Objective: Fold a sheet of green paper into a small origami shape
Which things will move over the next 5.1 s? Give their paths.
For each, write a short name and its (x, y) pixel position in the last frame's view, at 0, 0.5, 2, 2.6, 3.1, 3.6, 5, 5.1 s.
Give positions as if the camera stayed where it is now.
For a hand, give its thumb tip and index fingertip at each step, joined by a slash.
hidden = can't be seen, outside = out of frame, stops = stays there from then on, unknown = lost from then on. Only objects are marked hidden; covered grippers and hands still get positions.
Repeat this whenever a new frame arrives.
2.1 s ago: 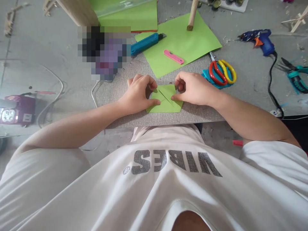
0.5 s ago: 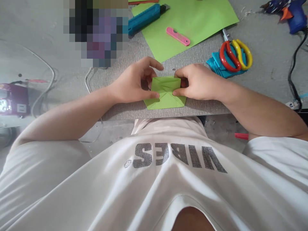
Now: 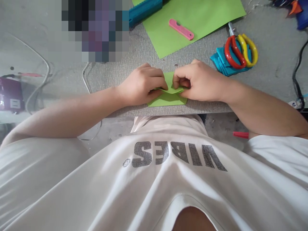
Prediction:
left hand: (163, 89)/(164, 93) (162, 90)/(163, 94) (166, 87)/(169, 78) (166, 88)/(161, 89) (167, 90)/(162, 90) (169, 94)/(161, 95) (167, 102)/(162, 98) (165, 104)/(163, 96)
right hand: (178, 96)/(177, 91) (177, 96)/(176, 89) (179, 83)/(181, 80) (177, 85)/(175, 85) (175, 83)/(177, 85) (173, 83)/(176, 84) (169, 87)/(172, 85) (168, 88)/(171, 84)

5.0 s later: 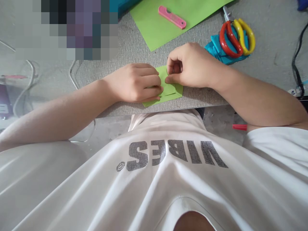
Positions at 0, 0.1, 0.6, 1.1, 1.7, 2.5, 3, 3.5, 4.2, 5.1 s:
small folded green origami paper: (164, 87) (164, 88) (160, 87) (158, 87) (164, 92) (168, 75) (168, 93) (172, 97) (171, 95) (170, 95)
left hand: (161, 97)/(157, 94) (160, 100)/(158, 92) (149, 114)/(154, 91) (146, 111)/(147, 91) (171, 110)/(164, 104) (161, 88)/(146, 74) (153, 89)/(151, 95) (153, 98)/(160, 100) (152, 98)/(159, 98) (158, 104)/(156, 101)
right hand: (163, 82)/(167, 79) (162, 83)/(166, 79) (162, 83)/(166, 77) (161, 83)/(167, 78) (172, 38)/(179, 47) (163, 76)/(162, 56) (177, 87)/(174, 80) (183, 82)/(178, 90) (183, 78)/(182, 91) (183, 80)/(182, 89)

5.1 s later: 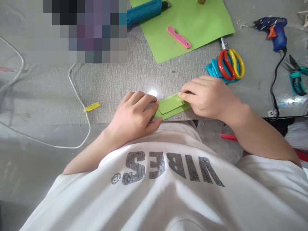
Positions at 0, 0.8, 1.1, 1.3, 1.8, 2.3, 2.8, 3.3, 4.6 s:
small folded green origami paper: (171, 106) (171, 106) (173, 106) (171, 106) (174, 104) (182, 103) (179, 113) (176, 119) (169, 95)
left hand: (159, 114)/(157, 110) (164, 104)/(161, 105) (161, 105)/(161, 103) (159, 108)/(157, 105) (166, 106)/(164, 101) (169, 105)/(170, 110) (168, 116)/(173, 118) (169, 111)/(168, 118) (151, 105)/(143, 79)
right hand: (184, 93)/(182, 101) (164, 119)/(165, 98) (171, 121)/(175, 92) (169, 118)/(176, 92) (182, 101)/(185, 89) (194, 104)/(207, 88) (212, 105)/(198, 109) (191, 116)/(186, 118) (195, 103)/(195, 104)

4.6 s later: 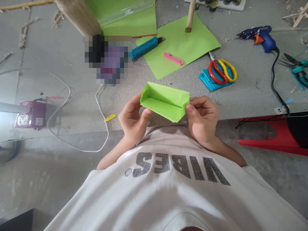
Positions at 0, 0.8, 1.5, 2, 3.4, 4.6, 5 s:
small folded green origami paper: (165, 102) (161, 107) (163, 110) (154, 123) (167, 130) (172, 133) (171, 130)
left hand: (152, 111)/(144, 93) (145, 110)/(137, 109) (145, 113)/(135, 108) (144, 116)/(138, 110) (163, 125)/(162, 118) (168, 128)/(169, 126) (169, 124)/(162, 120)
right hand: (185, 106)/(187, 107) (184, 106)/(185, 107) (180, 109)/(184, 112) (165, 129)/(173, 129) (165, 118)/(167, 123) (161, 126)/(167, 122) (168, 118)/(170, 115)

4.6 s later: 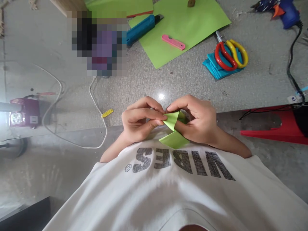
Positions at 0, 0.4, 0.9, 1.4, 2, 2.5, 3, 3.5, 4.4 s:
small folded green origami paper: (173, 128) (172, 125) (169, 125) (166, 124) (167, 119) (167, 118) (168, 117) (167, 110) (167, 102)
left hand: (169, 124)/(170, 121) (170, 119)/(162, 115) (162, 110)/(160, 112) (163, 103)/(165, 110) (160, 111)/(163, 106) (159, 110)/(167, 109) (165, 109)/(165, 113) (168, 108)/(158, 111) (165, 119)/(155, 107)
right hand: (161, 121)/(168, 116) (169, 112)/(171, 108) (167, 111)/(166, 116) (164, 112)/(166, 116) (165, 112)/(169, 113) (167, 111)/(172, 117) (168, 110)/(171, 113) (175, 106)/(180, 101) (192, 107)/(198, 95)

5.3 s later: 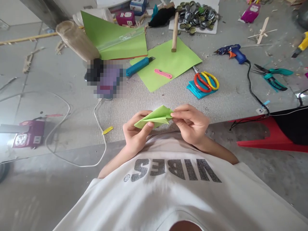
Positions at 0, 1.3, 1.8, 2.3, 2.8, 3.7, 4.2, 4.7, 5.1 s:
small folded green origami paper: (155, 117) (160, 129) (162, 133) (162, 134) (163, 134) (164, 137) (165, 138) (165, 139) (164, 140)
left hand: (156, 122)/(155, 123) (169, 135)/(165, 123) (159, 124)/(168, 128) (162, 124)/(164, 127) (161, 123)/(164, 125) (162, 125)/(168, 126) (163, 126)/(169, 126) (165, 128)/(170, 128) (166, 126)/(169, 129)
right hand: (173, 117)/(169, 118) (167, 126)/(163, 126) (172, 123)/(168, 126) (170, 126)/(164, 128) (170, 124)/(163, 121) (168, 124)/(168, 129) (167, 123)/(171, 126) (170, 127)/(174, 133) (169, 128)/(176, 132)

